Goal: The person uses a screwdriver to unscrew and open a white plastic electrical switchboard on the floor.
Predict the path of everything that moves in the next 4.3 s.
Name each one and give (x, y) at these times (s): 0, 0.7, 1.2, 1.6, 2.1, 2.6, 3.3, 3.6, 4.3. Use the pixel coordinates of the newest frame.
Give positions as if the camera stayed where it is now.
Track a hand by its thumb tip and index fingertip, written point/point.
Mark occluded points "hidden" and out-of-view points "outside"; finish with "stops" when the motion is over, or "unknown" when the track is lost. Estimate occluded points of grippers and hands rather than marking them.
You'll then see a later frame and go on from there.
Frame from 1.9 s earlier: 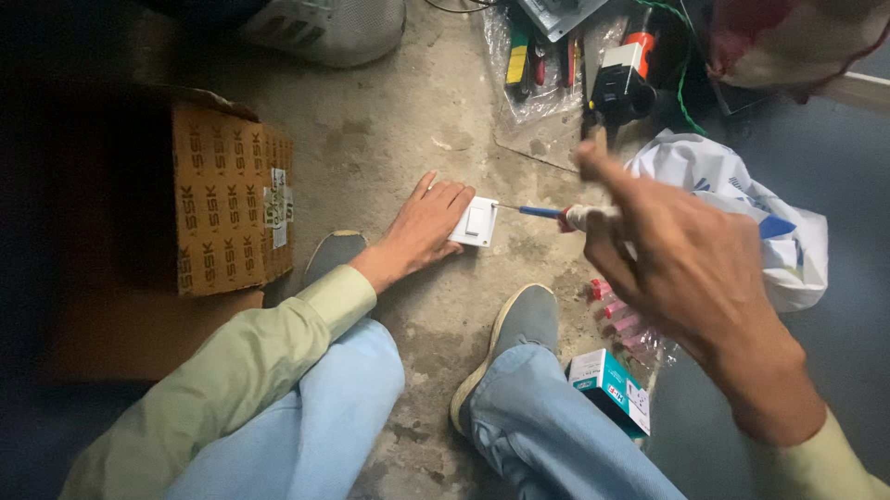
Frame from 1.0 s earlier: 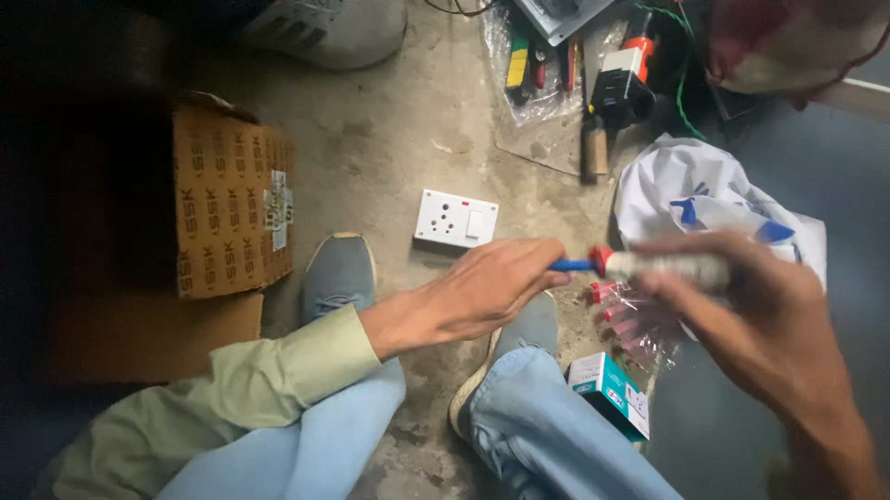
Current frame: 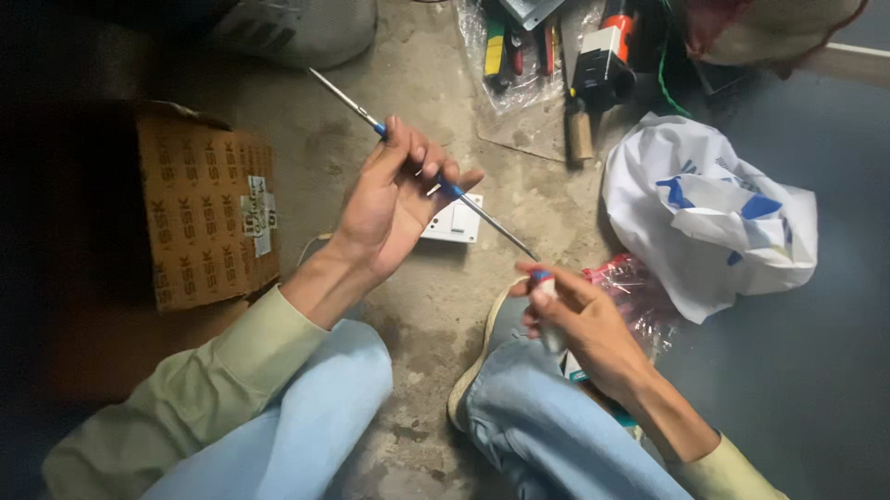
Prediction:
white plastic switchboard: (451, 219) (451, 219) (451, 219) (451, 219) (451, 219) (437, 214) stops
screwdriver with blue shaft and white handle: (448, 187) (458, 192) (472, 198) (474, 204) (478, 228) (613, 232) (571, 229) (574, 232) (537, 204)
left hand: (394, 120)/(416, 160) (410, 127)/(440, 160) (453, 146)/(484, 188) (458, 151)/(486, 186) (464, 199)/(481, 211) (452, 261)/(445, 187) (440, 239)/(446, 191) stops
right hand: (534, 297)/(517, 269) (555, 284)/(528, 278) (523, 287)/(516, 268) (504, 285)/(525, 237) (508, 273)/(521, 252) (679, 249)/(697, 244) (612, 244)/(634, 233) (617, 242)/(638, 237) (560, 203)/(569, 161)

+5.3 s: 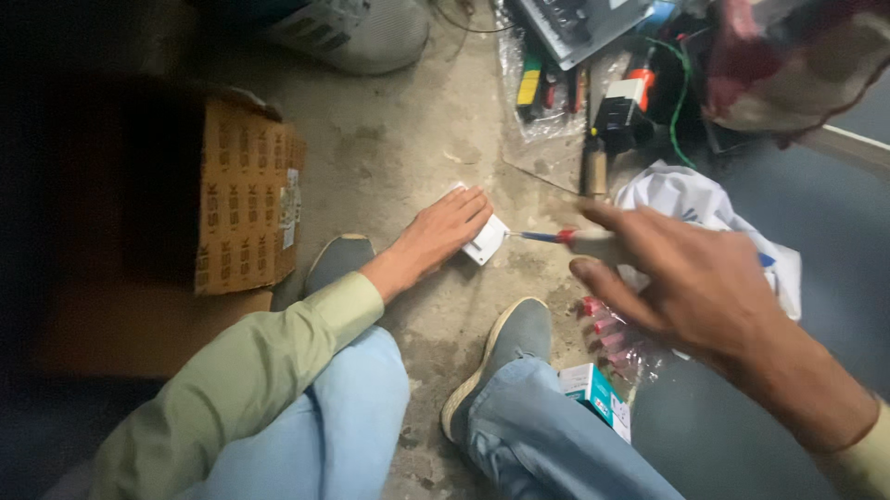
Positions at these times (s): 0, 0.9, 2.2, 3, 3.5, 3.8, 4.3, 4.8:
screwdriver with blue shaft and white handle: (570, 239) (594, 202) (559, 197) (536, 178) (537, 188) (535, 180) (513, 193) (530, 182)
left hand: (463, 226)/(487, 209) (461, 219)/(454, 179) (465, 227)/(464, 189) (461, 226)/(460, 188) (460, 226)/(459, 187) (462, 229)/(458, 192) (464, 253)/(467, 184) (452, 252)/(462, 189)
right hand: (583, 271)/(584, 212) (619, 225)/(656, 183) (581, 217)/(617, 180) (563, 185)/(545, 77) (549, 175)/(521, 120) (555, 174)/(530, 127) (519, 190)/(513, 145) (499, 210)/(541, 181)

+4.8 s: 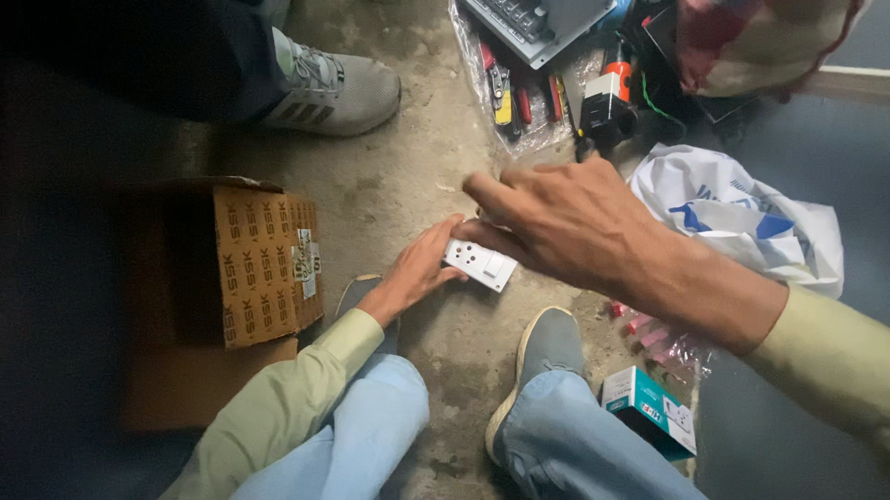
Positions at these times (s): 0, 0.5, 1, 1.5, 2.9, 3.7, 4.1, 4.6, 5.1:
white plastic switchboard: (481, 260) (479, 260) (482, 257) (483, 255) (482, 242) (480, 244) (480, 243) (468, 238) (466, 239)
screwdriver with blue shaft and white handle: (482, 202) (495, 189) (480, 219) hidden (479, 207) (484, 244) (489, 243) (474, 250) (458, 258)
left hand: (466, 279)/(462, 218) (466, 279)/(467, 216) (465, 279)/(463, 218) (469, 280)/(460, 220) (478, 269)/(455, 214) (471, 268)/(457, 214) (466, 268)/(456, 217) (456, 263)/(457, 220) (470, 265)/(457, 214)
right hand: (459, 233)/(495, 199) (458, 239)/(453, 173) (493, 210)/(442, 174) (463, 224)/(524, 198) (478, 210)/(475, 173) (497, 263)/(501, 227) (504, 261)/(512, 221) (470, 287)/(432, 258) (450, 287)/(423, 236)

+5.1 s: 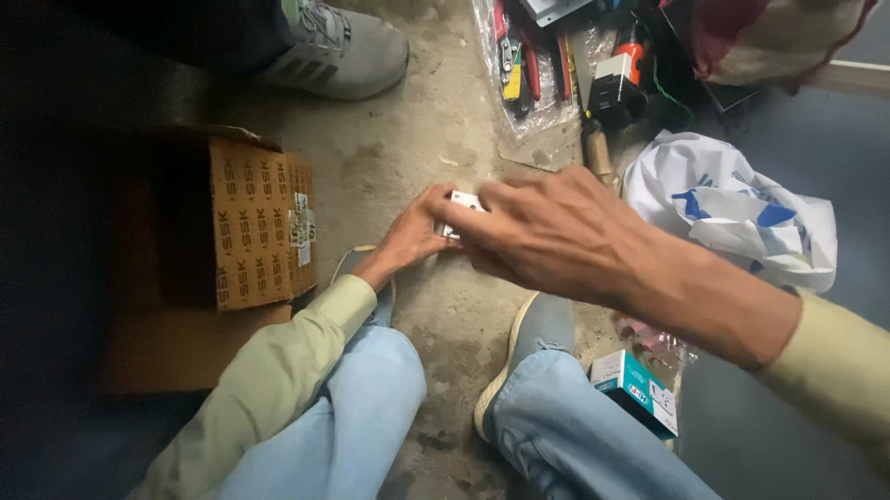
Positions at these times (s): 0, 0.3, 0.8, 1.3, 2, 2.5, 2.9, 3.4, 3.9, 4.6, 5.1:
white plastic switchboard: (467, 215) (466, 217) (461, 218) (471, 221) (478, 222) stops
screwdriver with blue shaft and white handle: (470, 226) (460, 230) (458, 229) (478, 213) (481, 210) (480, 211) (570, 210) (590, 242) (551, 261) (562, 250) (566, 247)
right hand: (460, 255)/(436, 200) (473, 253)/(436, 191) (459, 232)/(497, 211) (466, 226)/(498, 191) (480, 220)/(453, 176) (470, 251)/(473, 195) (580, 233)/(599, 176) (612, 262)/(628, 225) (568, 280)/(556, 242) (556, 287)/(554, 200) (558, 280)/(553, 192)

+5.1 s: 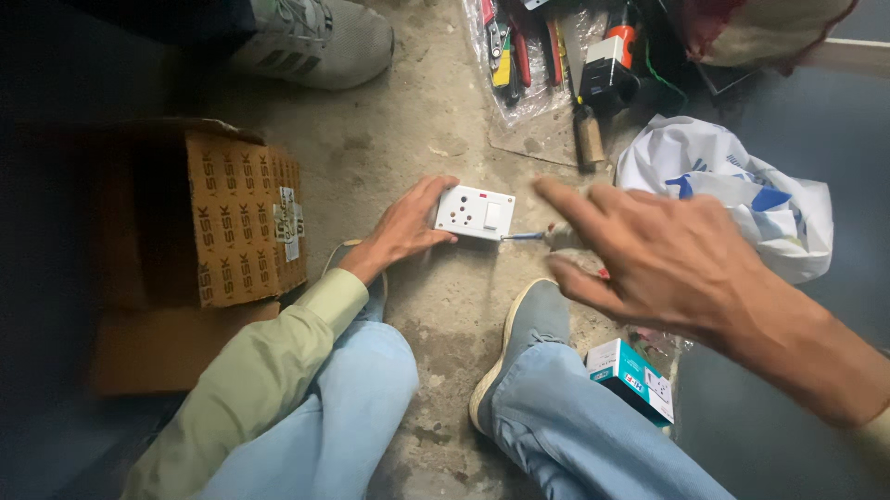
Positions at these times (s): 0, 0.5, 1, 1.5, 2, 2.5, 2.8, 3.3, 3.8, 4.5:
screwdriver with blue shaft and white handle: (553, 236) (541, 239) (546, 240) (541, 226) (539, 222) (534, 229) (553, 221) (560, 174) (506, 153) (516, 157)
left hand: (454, 240)/(456, 185) (452, 237)/(463, 182) (461, 216)/(493, 186) (459, 214)/(481, 189) (456, 209)/(484, 192) (462, 217)/(485, 192) (464, 213)/(489, 197) (448, 237)/(450, 172) (449, 233)/(449, 179) (449, 235)/(446, 182)
right hand: (546, 270)/(540, 180) (561, 257)/(538, 205) (545, 264)/(561, 231) (556, 249)/(536, 202) (547, 243)/(555, 216) (542, 251)/(527, 215) (563, 240)/(546, 201) (579, 189)/(581, 142) (518, 165)/(520, 130) (524, 164)/(540, 130)

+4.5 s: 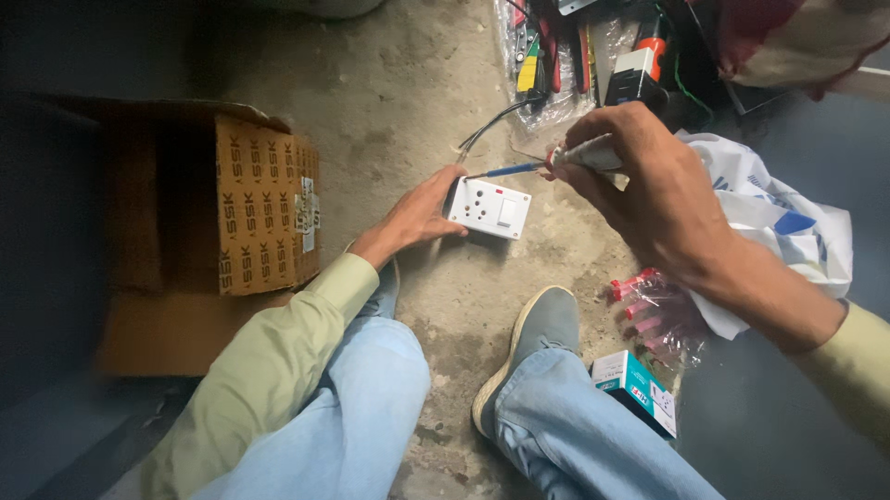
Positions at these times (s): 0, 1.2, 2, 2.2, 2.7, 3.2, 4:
screwdriver with blue shaft and white handle: (552, 162) (559, 168) (569, 169) (573, 170) (577, 172) (579, 171) (506, 176)
right hand: (560, 170)/(579, 137) (574, 172)/(600, 139) (592, 169)/(627, 143) (597, 170)/(631, 146) (602, 172)/(633, 151) (603, 168)/(640, 147) (511, 180)/(501, 141)

